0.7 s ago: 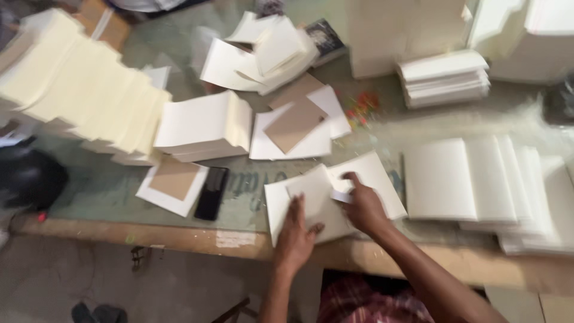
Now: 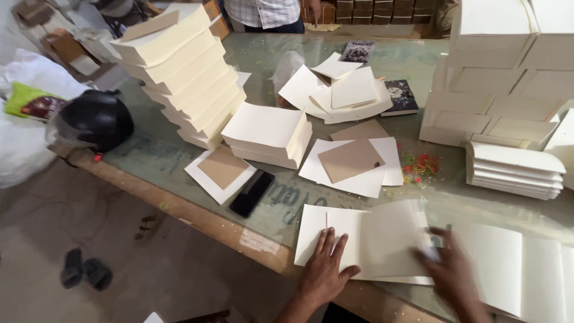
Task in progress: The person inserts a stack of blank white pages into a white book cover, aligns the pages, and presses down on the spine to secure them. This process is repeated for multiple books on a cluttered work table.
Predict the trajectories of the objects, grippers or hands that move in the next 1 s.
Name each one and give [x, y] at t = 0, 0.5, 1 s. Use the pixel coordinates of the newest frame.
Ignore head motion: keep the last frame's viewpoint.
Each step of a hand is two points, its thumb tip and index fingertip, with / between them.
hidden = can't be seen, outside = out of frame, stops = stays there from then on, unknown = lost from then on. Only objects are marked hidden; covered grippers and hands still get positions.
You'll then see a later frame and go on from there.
small white folding tool: [434, 246] [434, 259] [428, 259]
left hand: [360, 268]/[343, 235] [363, 286]/[341, 243] [351, 279]/[333, 241]
right hand: [419, 252]/[433, 233] [426, 259]/[436, 261] [419, 263]/[426, 274]

